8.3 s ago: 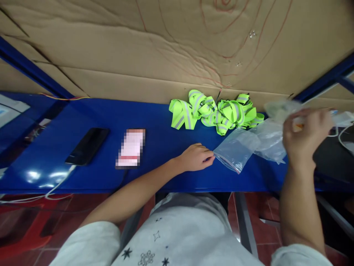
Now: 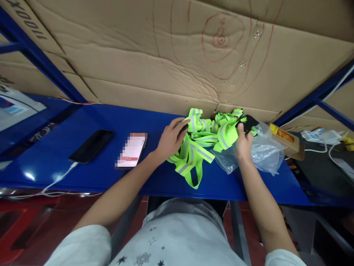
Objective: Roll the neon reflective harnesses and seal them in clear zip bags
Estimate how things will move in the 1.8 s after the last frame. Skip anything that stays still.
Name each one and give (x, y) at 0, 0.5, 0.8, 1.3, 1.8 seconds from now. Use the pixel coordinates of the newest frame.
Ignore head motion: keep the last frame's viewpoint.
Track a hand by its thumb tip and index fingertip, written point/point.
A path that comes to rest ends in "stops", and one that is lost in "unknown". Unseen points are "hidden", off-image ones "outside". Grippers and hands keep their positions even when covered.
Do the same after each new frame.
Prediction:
neon reflective harness: (197, 150) (194, 158) stops
left hand: (185, 131)/(190, 122) (189, 136)/(192, 128) (190, 137)/(192, 130) stops
right hand: (237, 125)/(233, 121) (207, 138)/(206, 138) (204, 141)/(205, 141) (203, 142)/(203, 139) (203, 142)/(203, 139)

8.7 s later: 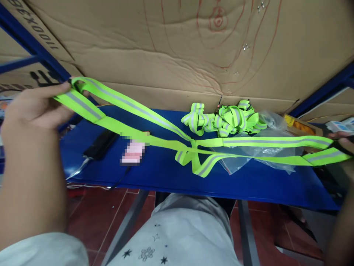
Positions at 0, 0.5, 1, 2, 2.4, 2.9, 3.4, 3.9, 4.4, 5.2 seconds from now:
neon reflective harness: (195, 146) (197, 141) (209, 149) (209, 147) (210, 149) (208, 145) (203, 152) (205, 154) (205, 152) (201, 156)
left hand: (72, 91)/(85, 82) (104, 107)/(100, 101) (150, 110)/(152, 101) (196, 132)/(204, 118) (208, 140)/(214, 116) (210, 148)/(220, 116) (205, 138)/(209, 132) (215, 140)/(212, 141) (210, 137)/(212, 135) (216, 144)/(215, 129)

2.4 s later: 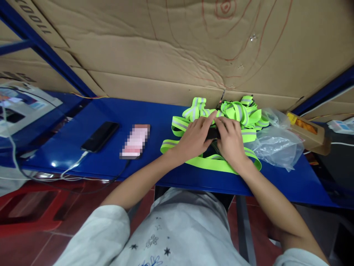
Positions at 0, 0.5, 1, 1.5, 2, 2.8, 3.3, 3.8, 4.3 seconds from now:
neon reflective harness: (211, 145) (210, 141) (205, 148) (206, 150) (206, 148) (202, 152) (203, 142) (204, 148) (210, 147)
left hand: (210, 136)/(216, 112) (213, 144)/(223, 111) (208, 134)/(211, 128) (217, 136)/(214, 137) (212, 133)/(214, 131) (218, 140)/(217, 125) (217, 125)/(221, 124) (211, 122)/(214, 128) (221, 147)/(226, 140)
right hand: (222, 136)/(214, 118) (228, 112)/(228, 93) unknown

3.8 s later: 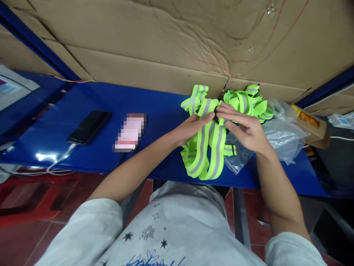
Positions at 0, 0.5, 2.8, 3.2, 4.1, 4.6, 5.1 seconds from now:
neon reflective harness: (207, 142) (214, 141) (205, 143) (213, 136) (214, 141) (215, 136) (223, 129)
left hand: (217, 113)/(218, 120) (227, 141)/(232, 134) (224, 135)/(227, 122) (221, 143)/(225, 119) (223, 134)/(230, 120) (219, 145)/(217, 112) (225, 149)/(229, 137)
right hand: (225, 126)/(218, 111) (222, 122)/(225, 110) (219, 143)/(213, 132) (217, 139)/(213, 119) (221, 133)/(212, 120) (217, 137)/(214, 114) (222, 125)/(224, 106)

